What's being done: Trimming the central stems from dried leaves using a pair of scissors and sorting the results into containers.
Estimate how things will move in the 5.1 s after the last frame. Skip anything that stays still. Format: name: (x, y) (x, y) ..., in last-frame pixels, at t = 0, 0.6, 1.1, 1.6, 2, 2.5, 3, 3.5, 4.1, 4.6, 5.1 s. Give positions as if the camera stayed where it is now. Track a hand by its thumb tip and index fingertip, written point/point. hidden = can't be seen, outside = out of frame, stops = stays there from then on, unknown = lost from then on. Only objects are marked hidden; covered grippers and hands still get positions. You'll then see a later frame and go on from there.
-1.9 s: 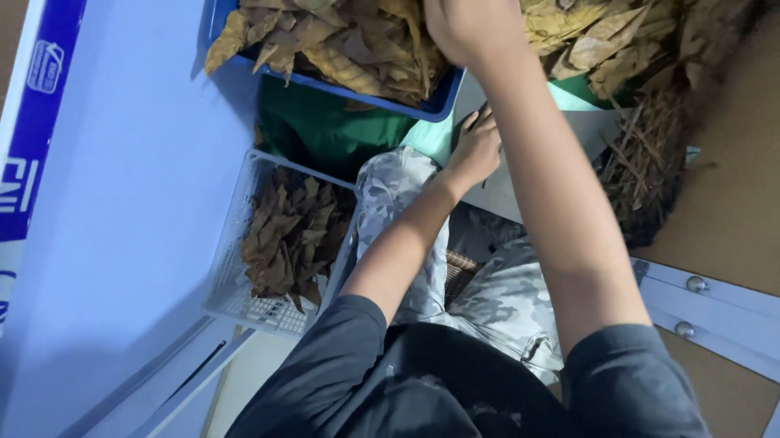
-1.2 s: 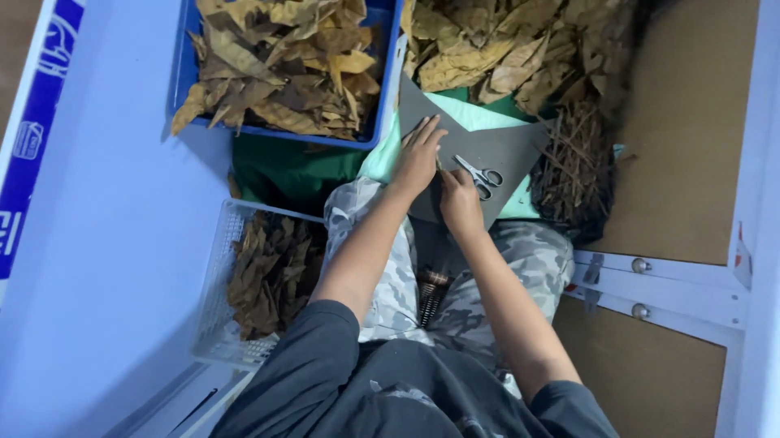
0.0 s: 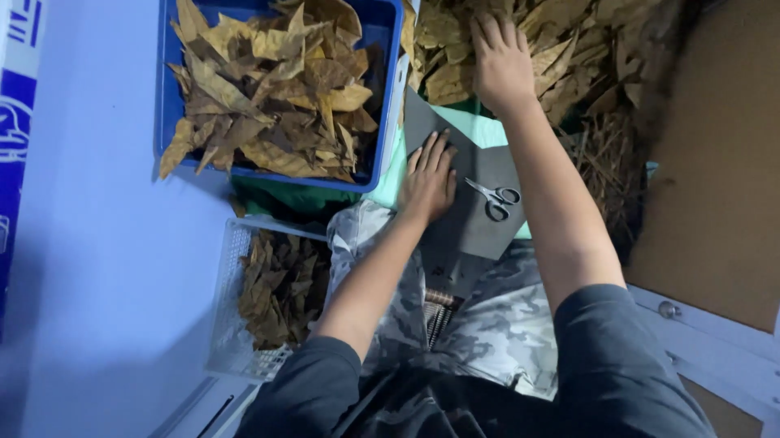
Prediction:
yellow-brown dried leaf: hidden hidden (515, 116) (461, 193) (467, 201) (470, 207) (470, 204) (476, 177) (472, 184) stops
left hand: (452, 174)/(452, 150) (453, 177)/(453, 151) (450, 176)/(451, 154) (454, 177)/(452, 173) (453, 192)/(455, 183) (465, 196)/(457, 196) (453, 194)/(453, 191) (448, 195)/(450, 191) (445, 203)/(445, 195) (449, 207)/(453, 196) (455, 214)/(468, 202)
right hand: (476, 58)/(476, 16) (535, 25)/(528, 10) (530, 150)/(521, 126) (483, 215)/(469, 203) (485, 225)/(480, 210) (483, 220)/(489, 205) (494, 210)/(492, 200) (476, 219)/(472, 195) (473, 217)/(479, 214) (481, 203)/(494, 196) (485, 204)/(502, 188)

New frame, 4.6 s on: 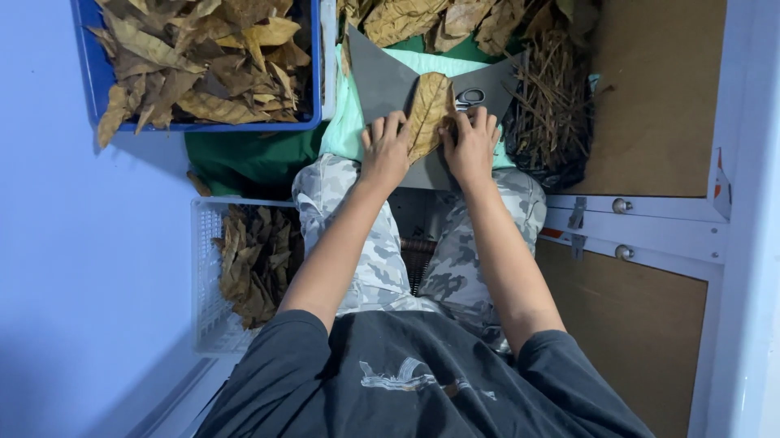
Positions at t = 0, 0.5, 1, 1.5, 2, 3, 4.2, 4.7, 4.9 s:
small black-handled scissors: (466, 101) (466, 101) (476, 112) (468, 119) (457, 117) (450, 124) (449, 128) (445, 133) (447, 134)
left hand: (408, 142)/(410, 129) (415, 147)/(426, 132) (432, 163)/(424, 132) (426, 155)/(424, 132) (419, 157)/(420, 134) (421, 153)/(430, 118) (421, 148)/(424, 126) (423, 141)/(424, 123) (422, 142)/(427, 118)
right hand: (441, 133)/(453, 122) (445, 133)/(459, 112) (476, 137)/(475, 113) (467, 139)/(476, 121) (445, 133)/(453, 112) (442, 146)/(455, 122) (438, 140)/(446, 121) (434, 141)/(444, 118) (429, 143)/(445, 122)

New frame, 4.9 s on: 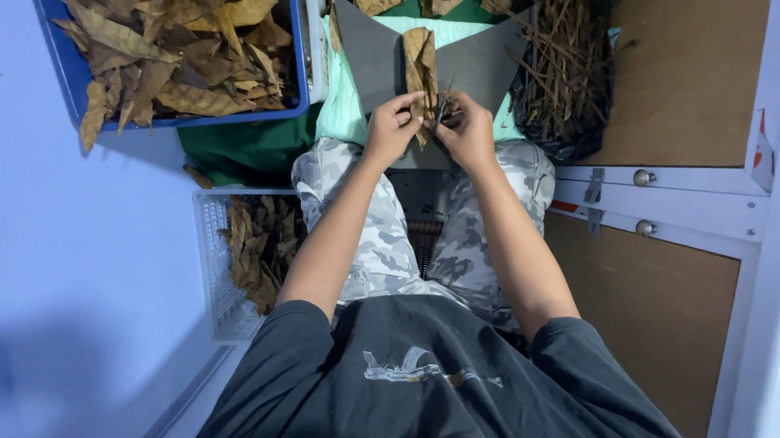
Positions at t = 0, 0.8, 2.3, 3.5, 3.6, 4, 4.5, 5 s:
small black-handled scissors: (441, 109) (432, 141) (432, 128) (459, 95) (459, 95) (459, 95) (459, 95) (462, 102)
yellow-brown dried leaf: (420, 78) (388, 53) (384, 61) (355, 58) (357, 59) (390, 73) (425, 78) (424, 82)
left hand: (421, 118)/(425, 91) (426, 109)/(394, 65) (430, 112)/(393, 73) (371, 99)/(362, 79) (375, 100)/(366, 79) (402, 109)/(401, 91) (418, 121)/(427, 101) (423, 123)/(426, 99)
right hand: (428, 119)/(444, 95) (420, 150)/(432, 161) (428, 144)/(432, 143) (384, 96)/(379, 72) (385, 94)/(381, 83) (457, 97)/(451, 87) (554, 100)/(555, 86) (470, 123)/(466, 98)

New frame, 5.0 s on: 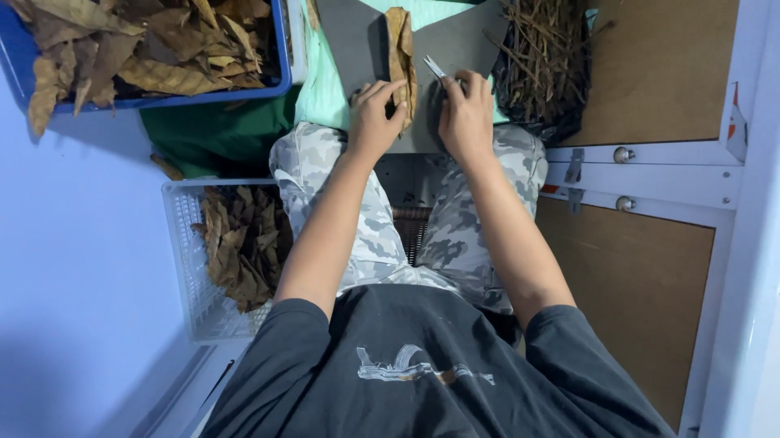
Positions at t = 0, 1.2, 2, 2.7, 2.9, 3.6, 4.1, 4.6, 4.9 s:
small black-handled scissors: (444, 78) (449, 77) (447, 65) (445, 64) (448, 62) (450, 68) (449, 61) stops
yellow-brown dried leaf: (401, 63) (398, 62) (410, 58) (410, 65) (412, 62) (414, 68) (413, 75) (425, 85) (423, 90)
left hand: (401, 107)/(403, 82) (398, 98)/(398, 82) (399, 103)/(397, 78) (396, 103)/(395, 82) (392, 101)/(398, 78) (400, 113)/(407, 73) (402, 116)/(405, 56) (406, 126)/(417, 68) (411, 128)/(415, 66)
right hand: (449, 105)/(444, 79) (449, 100)/(452, 79) (421, 86)/(441, 55) (431, 89)/(443, 69) (425, 91)/(444, 68) (428, 87)/(425, 60) (435, 80)/(438, 57) (448, 47)/(446, 40) (440, 44)/(437, 48)

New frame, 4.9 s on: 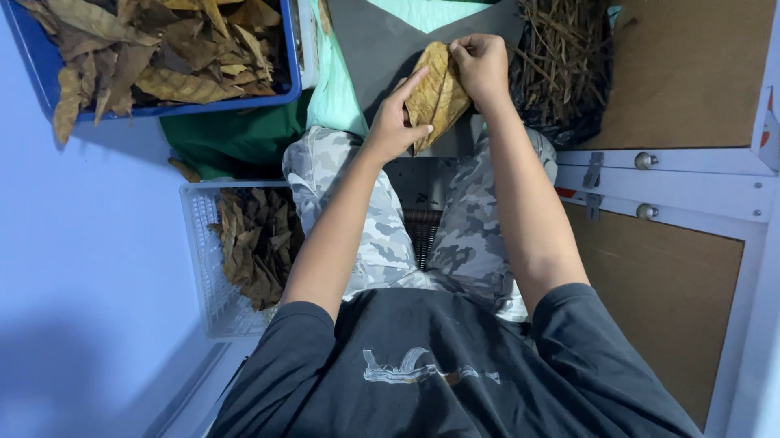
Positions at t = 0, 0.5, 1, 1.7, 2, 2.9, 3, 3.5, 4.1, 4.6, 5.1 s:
small black-handled scissors: (464, 63) (464, 63) (467, 86) (460, 98) (463, 93) (430, 131) (428, 132) (426, 131) (425, 130) (425, 132) (431, 123)
yellow-brown dried leaf: (438, 92) (428, 76) (418, 63) (425, 64) (422, 60) (417, 51) (415, 50) (415, 49) (416, 49) (415, 47) (426, 57)
left hand: (425, 131)/(429, 68) (422, 120)/(410, 57) (417, 118)/(416, 67) (423, 126)/(426, 84) (422, 115)/(424, 92) (419, 121)/(423, 83) (419, 120)/(422, 82) (420, 118)/(421, 78) (419, 118)/(421, 77) (417, 116)/(418, 76) (420, 129)/(429, 83)
right hand: (455, 45)/(453, 49) (475, 40)/(475, 39) (471, 103)/(479, 87) (464, 118)/(474, 104) (463, 118)/(474, 106) (433, 144)/(424, 135) (432, 146)/(424, 137) (427, 146)/(419, 138) (424, 146)/(417, 132) (425, 149)/(415, 136) (428, 132)/(422, 130)

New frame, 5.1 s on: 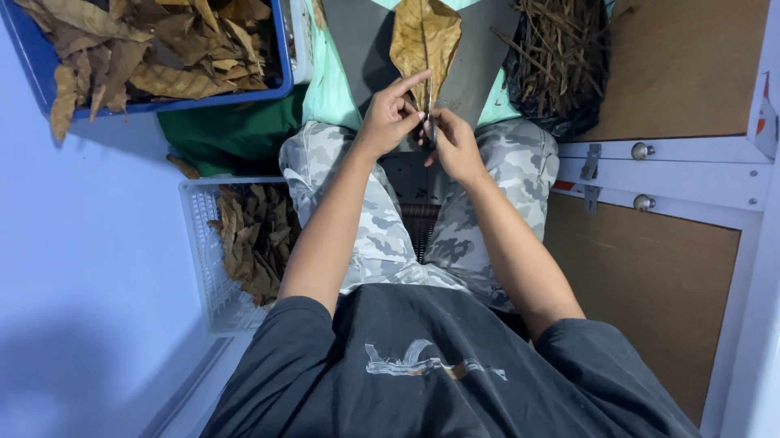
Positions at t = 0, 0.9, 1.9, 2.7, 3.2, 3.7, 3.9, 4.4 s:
left hand: (420, 120)/(428, 73) (417, 120)/(424, 63) (415, 96)/(415, 66) (416, 99)/(416, 72) (415, 105)/(416, 63) stops

